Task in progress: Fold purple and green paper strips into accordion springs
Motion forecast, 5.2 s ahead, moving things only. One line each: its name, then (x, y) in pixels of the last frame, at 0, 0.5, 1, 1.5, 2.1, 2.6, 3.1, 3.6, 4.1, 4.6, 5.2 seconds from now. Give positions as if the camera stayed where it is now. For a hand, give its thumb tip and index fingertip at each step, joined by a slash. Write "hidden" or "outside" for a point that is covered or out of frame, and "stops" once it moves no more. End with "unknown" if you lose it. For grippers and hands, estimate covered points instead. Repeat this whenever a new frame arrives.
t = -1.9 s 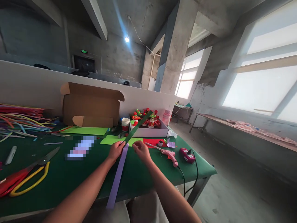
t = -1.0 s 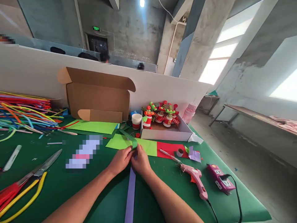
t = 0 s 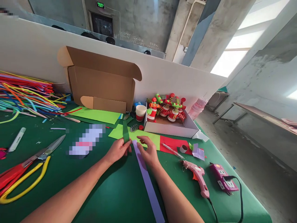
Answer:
dark green paper strip: (126, 132) (133, 132) (126, 140) (127, 150) (127, 155) (128, 157) (126, 161) (125, 163) stops
pink hot glue gun: (197, 173) (197, 173) (197, 173) (197, 173) (198, 175) (191, 158) (167, 155) (157, 157) stops
left hand: (135, 140)/(131, 147) (133, 142)/(132, 145) (130, 140)/(131, 140) (133, 143)/(130, 144) (135, 148)/(131, 147) (137, 152)/(136, 147) (138, 156)/(136, 157) (138, 157)/(136, 158) stops
right hand: (138, 142)/(136, 139) (139, 141)/(142, 143) (140, 141)/(141, 144) (138, 150)/(139, 149) (195, 171)/(201, 174) (190, 170)/(193, 167) (162, 164)/(162, 153) (156, 166)/(153, 160) stops

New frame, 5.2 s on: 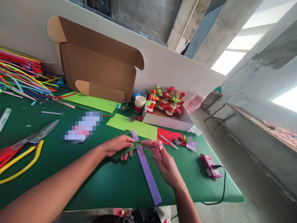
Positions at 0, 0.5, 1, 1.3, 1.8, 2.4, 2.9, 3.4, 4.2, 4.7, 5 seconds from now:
dark green paper strip: (124, 151) (125, 151) (124, 152) (124, 152) (125, 152) (124, 152) (124, 151) (125, 149) (124, 148) (125, 150) (123, 143)
pink hot glue gun: (155, 146) (155, 146) (155, 146) (155, 147) (155, 147) (156, 146) (155, 147) (161, 146) (172, 147) (189, 158) (188, 161)
left hand: (138, 145)/(137, 147) (138, 146)/(137, 147) (137, 146)/(138, 147) (137, 146)/(137, 147) (138, 146)/(137, 147) (137, 146)/(138, 146) (137, 145)/(138, 146) (137, 143)/(137, 142) (137, 141)/(136, 143) (138, 144)/(134, 144) (134, 136)/(130, 136)
right hand: (154, 154)/(151, 149) (154, 154)/(151, 149) (155, 154)/(151, 147) (154, 155)/(151, 148) (155, 155)/(152, 150) (154, 154)/(152, 149) (155, 156)/(152, 149) (160, 151)/(156, 155) (170, 153)/(167, 156) (186, 162)/(186, 168) (187, 160)/(191, 166)

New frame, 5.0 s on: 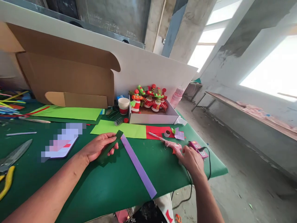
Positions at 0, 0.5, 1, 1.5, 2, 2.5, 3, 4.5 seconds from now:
dark green paper strip: (110, 147) (107, 144) (106, 140) (106, 141) (106, 142) (107, 146) (109, 147) (109, 149)
purple paper strip: (137, 165) (138, 164) (143, 157) (130, 159) (133, 162) (134, 161) (133, 160) (131, 162)
left hand: (120, 138)/(117, 138) (117, 133)/(115, 134) (114, 129)/(112, 131) (115, 130)/(112, 133) (115, 129)/(112, 134) (120, 132)/(117, 136) (121, 134)/(121, 136) (121, 132)/(122, 134)
right hand: (176, 148)/(180, 153) (121, 142)/(127, 140) (126, 131)/(127, 133) (118, 140)/(123, 132) (123, 132)/(121, 138) (120, 132)/(123, 140) stops

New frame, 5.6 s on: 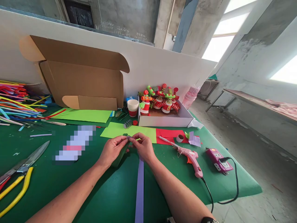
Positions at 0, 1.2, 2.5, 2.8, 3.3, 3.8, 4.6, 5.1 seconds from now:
dark green paper strip: (120, 154) (122, 153) (124, 162) (125, 164) (123, 156) (128, 158) (127, 158) (121, 154)
purple paper strip: (141, 173) (133, 171) (132, 174) (133, 174) (133, 171) (146, 171) (157, 160) (150, 135)
left hand: (131, 139)/(132, 139) (131, 138)/(132, 137) (131, 140)/(128, 144) (130, 142)/(128, 144) (124, 135)/(122, 136) (132, 140)/(128, 143) (130, 139)/(124, 145) (125, 136)/(121, 141)
right hand: (128, 137)/(132, 140) (130, 135)/(132, 139) (128, 141)/(129, 144) (126, 143)/(129, 146) (126, 146)/(128, 141) (129, 138)/(131, 142) (134, 133)/(133, 138) (139, 130)/(136, 130)

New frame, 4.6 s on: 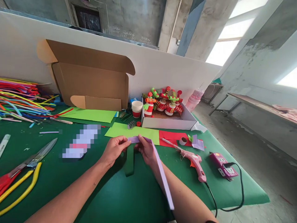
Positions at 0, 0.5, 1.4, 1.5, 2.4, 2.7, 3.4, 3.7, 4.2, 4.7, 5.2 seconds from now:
dark green paper strip: (130, 159) (124, 155) (118, 148) (123, 149) (132, 158) (134, 158) (135, 154) (129, 151) (120, 150) (126, 150) (120, 124)
purple paper strip: (160, 162) (153, 136) (145, 126) (147, 128) (148, 135) (149, 135) (154, 135) (153, 134) stops
left hand: (134, 140)/(128, 146) (129, 137)/(125, 141) (121, 132)/(117, 134) (125, 134)/(121, 136) (132, 138)/(128, 142) (132, 138)/(129, 141) (129, 144)/(139, 141) (133, 144)/(137, 145) (129, 136)/(124, 141) (129, 137)/(125, 139) (133, 140)/(127, 143)
right hand: (138, 134)/(136, 139) (143, 131)/(139, 131) (177, 122)/(173, 126) (153, 127)/(152, 130) (128, 141)/(128, 147) (129, 141)/(130, 148) (138, 136)/(139, 139) (135, 137)/(136, 141) (130, 141)/(130, 144) (127, 144)/(128, 147) (131, 139)/(131, 145)

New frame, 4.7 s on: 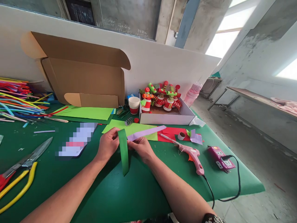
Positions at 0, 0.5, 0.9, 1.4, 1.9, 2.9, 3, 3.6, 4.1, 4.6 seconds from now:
dark green paper strip: (123, 146) (117, 121) (120, 134) (119, 134) (112, 136) (110, 135) (111, 137) (132, 125) (129, 121) (130, 121)
left hand: (126, 133)/(123, 136) (131, 136)/(124, 140) (131, 136)/(123, 139) (130, 136)/(123, 137) (129, 136)/(124, 138) (128, 135)/(121, 138) (129, 136)/(122, 139) (132, 136)/(129, 140) (133, 138)/(130, 141) (133, 139)/(129, 140)
right hand: (124, 140)/(125, 143) (129, 135)/(129, 141) (131, 134)/(132, 138) (128, 136)/(129, 140) (126, 136)/(129, 142) (124, 140)/(126, 145) (126, 137)/(128, 141) (134, 134)/(136, 136) stops

